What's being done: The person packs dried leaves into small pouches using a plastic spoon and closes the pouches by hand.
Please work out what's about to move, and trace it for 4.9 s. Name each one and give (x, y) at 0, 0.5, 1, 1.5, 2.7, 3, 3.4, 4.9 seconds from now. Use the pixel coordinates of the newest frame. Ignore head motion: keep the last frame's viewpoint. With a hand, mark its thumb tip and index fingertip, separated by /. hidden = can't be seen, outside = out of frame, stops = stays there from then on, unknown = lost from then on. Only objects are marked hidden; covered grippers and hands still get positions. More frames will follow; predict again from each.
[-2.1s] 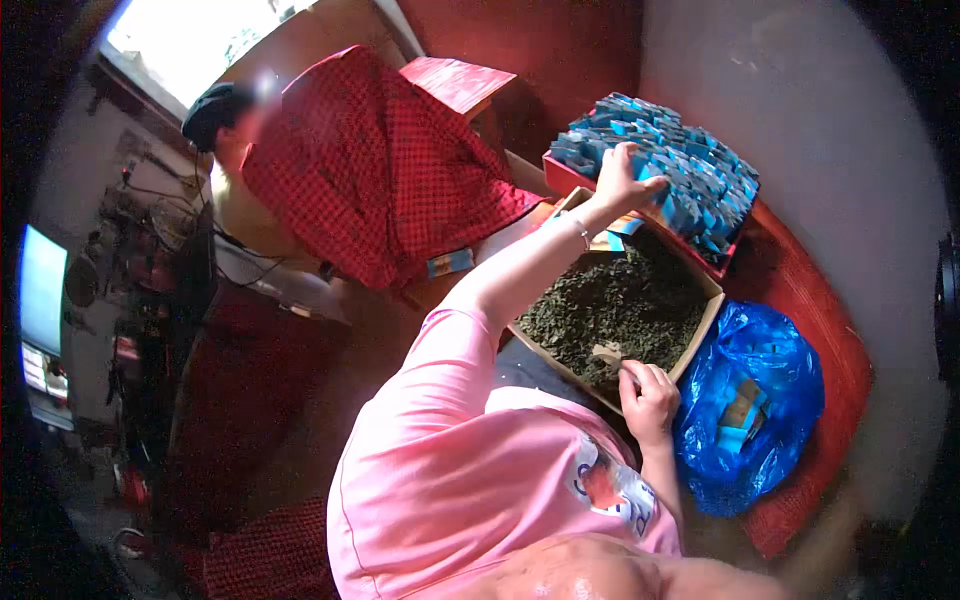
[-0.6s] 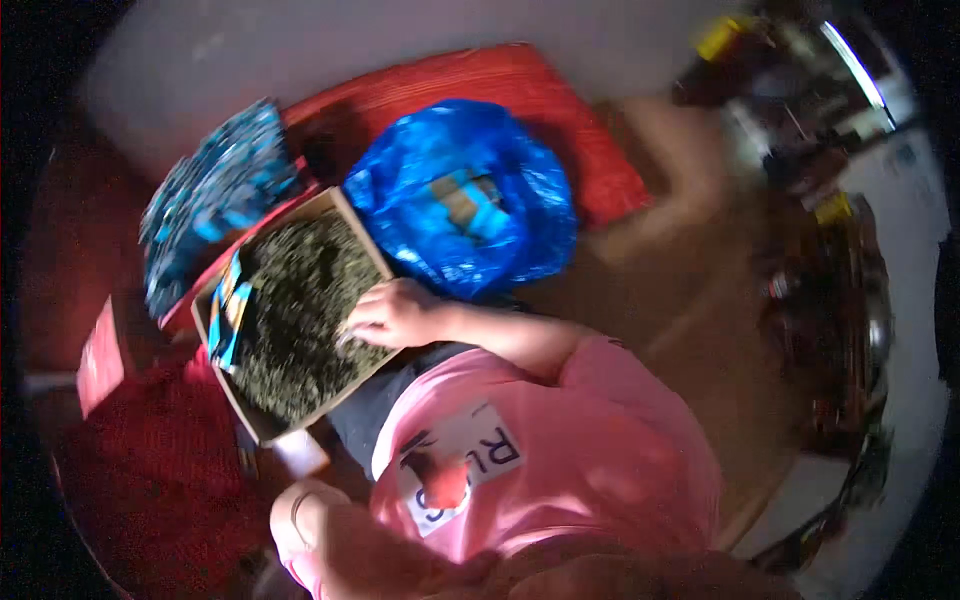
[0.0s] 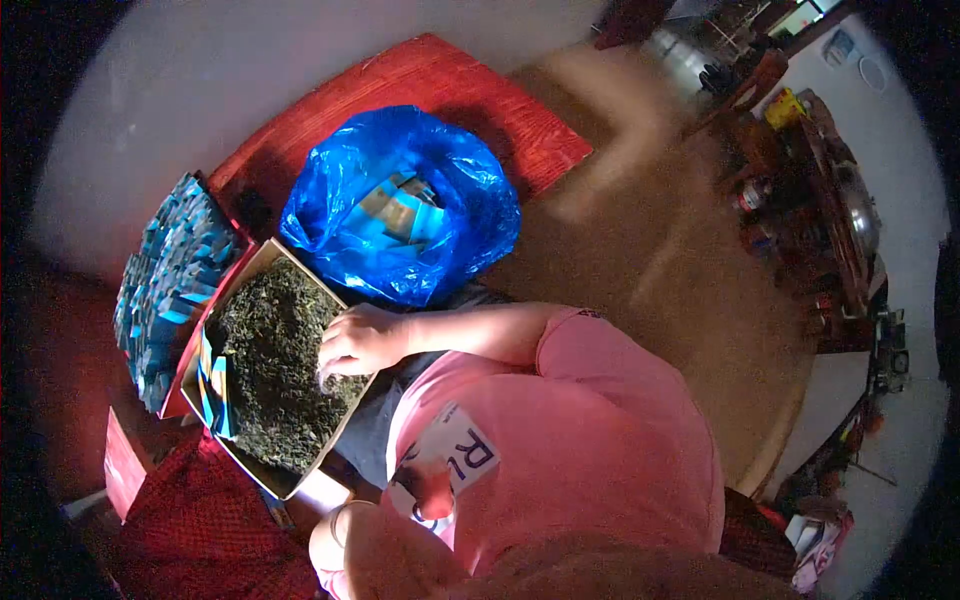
left hand: (442, 534)/(432, 528) (438, 528)/(429, 514) (467, 539)/(488, 509) (399, 571)/(424, 547) (207, 410)/(201, 415) (192, 428)/(185, 428) (208, 430)/(199, 425) (469, 352)/(460, 316)
right hand: (332, 376)/(332, 368) (331, 377)/(332, 367) (333, 376)/(332, 366) (334, 375)/(331, 366) (331, 371)/(327, 365) (332, 372)/(329, 365) (332, 370)/(328, 365) (342, 400)/(321, 399)

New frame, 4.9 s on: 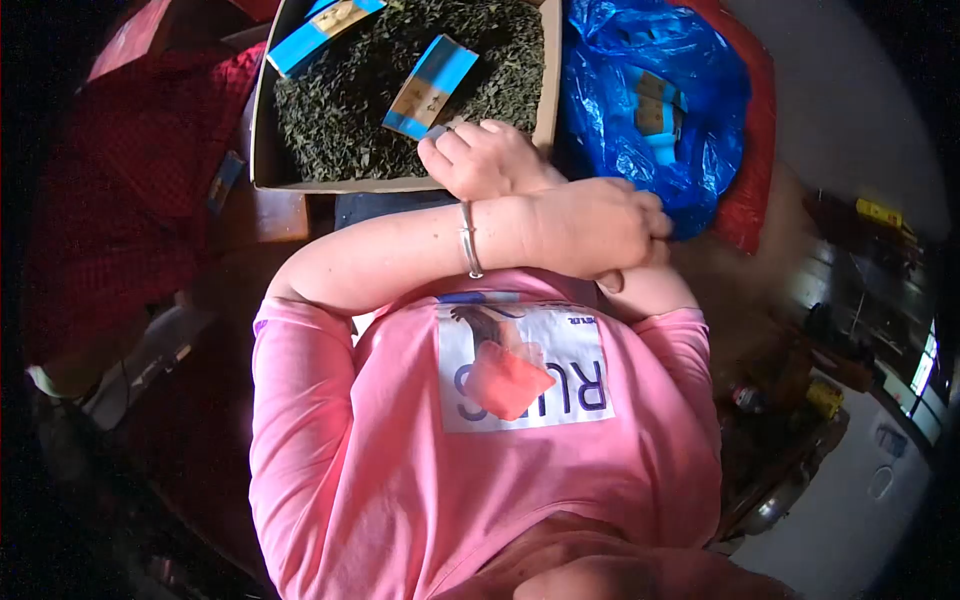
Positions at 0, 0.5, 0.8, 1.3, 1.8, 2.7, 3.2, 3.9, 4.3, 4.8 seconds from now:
clear plastic spoon: (438, 133) (429, 136) (429, 132) (438, 126) (443, 125) (441, 127) (441, 127) (446, 124) (491, 100) (570, 82)
blue and gold pouch: (430, 87) (430, 87) (430, 87) (430, 87) (430, 87) (430, 87) (430, 87) (430, 87) (444, 72) (444, 97)
left hand: (613, 287)/(648, 260) (611, 265)/(631, 244) (601, 263)/(620, 236) (575, 271)/(577, 253) (545, 407)/(583, 339) (791, 375)/(783, 344) (695, 488)/(708, 450) (568, 229)/(572, 207) (451, 116)/(419, 80) (441, 124)/(433, 62)
right hand: (444, 170)/(428, 145) (445, 181)/(424, 152) (448, 181)/(424, 149) (456, 175)/(440, 140) (458, 154)/(446, 132) (461, 147)/(446, 126) (460, 148)/(447, 128) (463, 152)/(452, 129) (514, 118)/(508, 105) (609, 110)/(608, 93)

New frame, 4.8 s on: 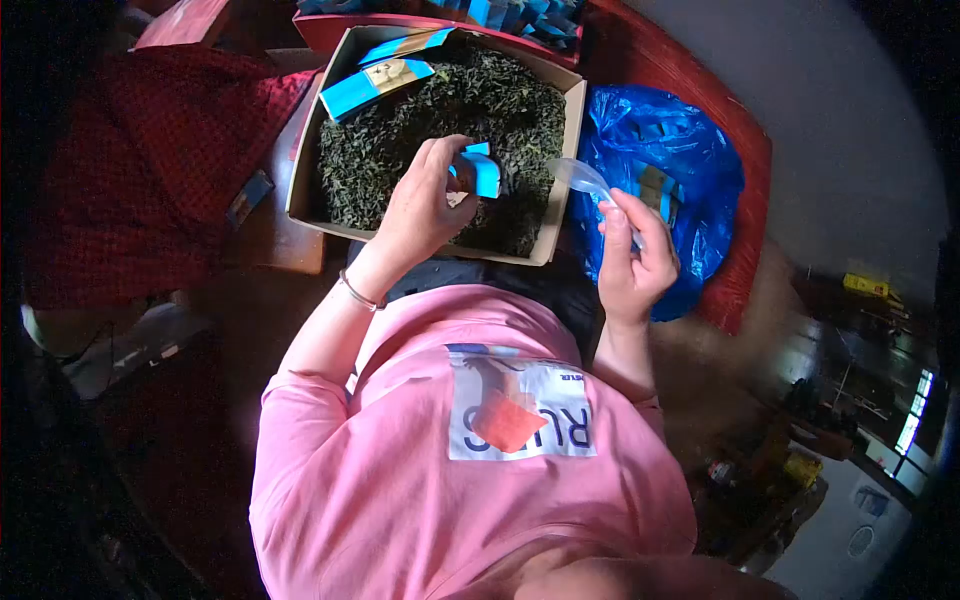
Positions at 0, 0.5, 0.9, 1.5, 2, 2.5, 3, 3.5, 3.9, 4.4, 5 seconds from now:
clear plastic spoon: (583, 180) (537, 185) (512, 190) (541, 150) (477, 200) (486, 211) (508, 160) (549, 97) (516, 113) (487, 144) (496, 146)
blue and gold pouch: (473, 172) (481, 183) (480, 180) (473, 174) (448, 160) (455, 159) (466, 162) stops
left hand: (467, 198)/(470, 140) (467, 204)/(474, 149) (471, 209)/(476, 149) (470, 199)/(466, 139) (462, 178)/(441, 119) (467, 180)/(447, 119) (471, 185)/(460, 120) stops
right hand: (613, 208)/(614, 192) (567, 213)/(567, 197) (538, 196)/(534, 185) (576, 159)/(567, 149) (492, 199)/(491, 195) (509, 190)/(500, 192) (543, 179)/(541, 160) (567, 116)/(565, 102) (525, 119)/(524, 112) (489, 134)/(484, 137) (530, 170)/(525, 151)

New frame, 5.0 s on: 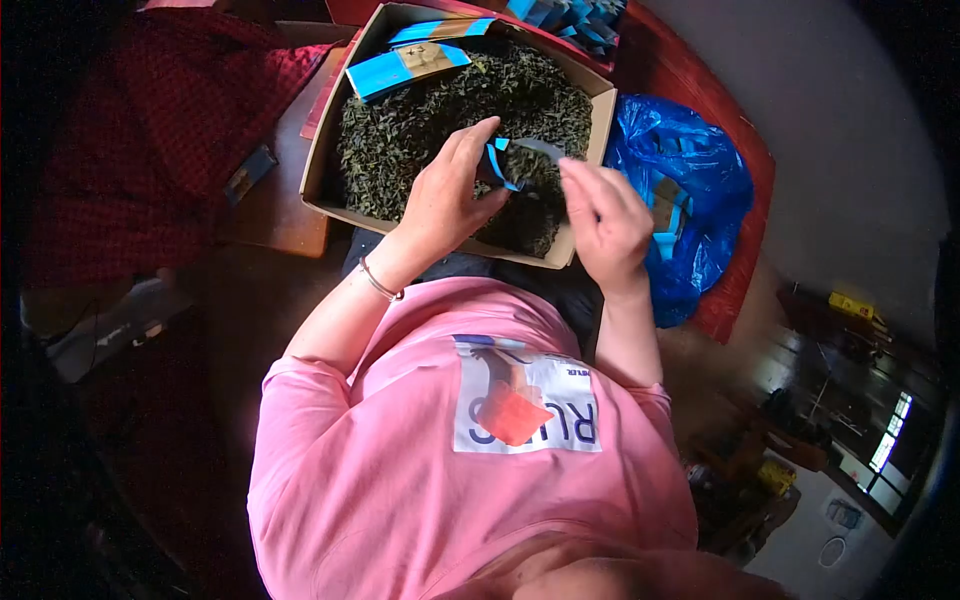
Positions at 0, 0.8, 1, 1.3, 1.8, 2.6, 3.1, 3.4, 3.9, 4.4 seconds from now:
clear plastic spoon: (540, 150) (527, 140) (519, 144) (523, 130) (571, 167) (526, 156) (541, 125) (527, 125) (514, 117) (571, 140)
right hand: (572, 178)/(569, 159) (537, 133)/(536, 126) (522, 132)/(520, 134) (537, 117)/(527, 120) (604, 162)/(588, 151) (548, 192)/(543, 171) (559, 122)/(558, 117) (537, 109)/(536, 107) (525, 102)/(515, 107) (610, 136)/(593, 129)

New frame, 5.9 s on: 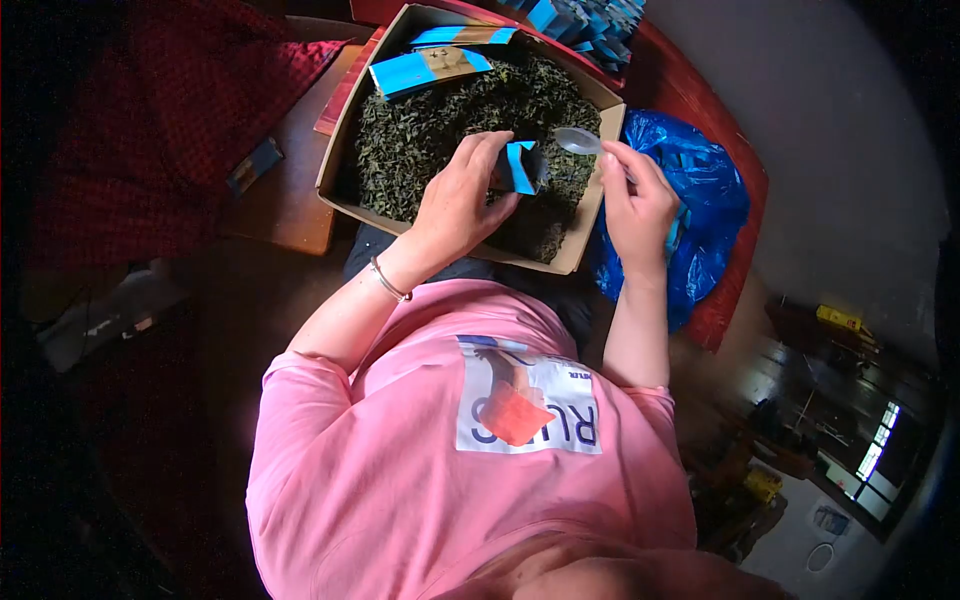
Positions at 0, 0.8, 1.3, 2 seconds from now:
clear plastic spoon: (581, 142) (543, 142) (579, 177) (553, 172)
right hand: (610, 155)/(607, 142) (568, 138)/(556, 134) (620, 183)/(604, 171) (582, 192)/(575, 173)

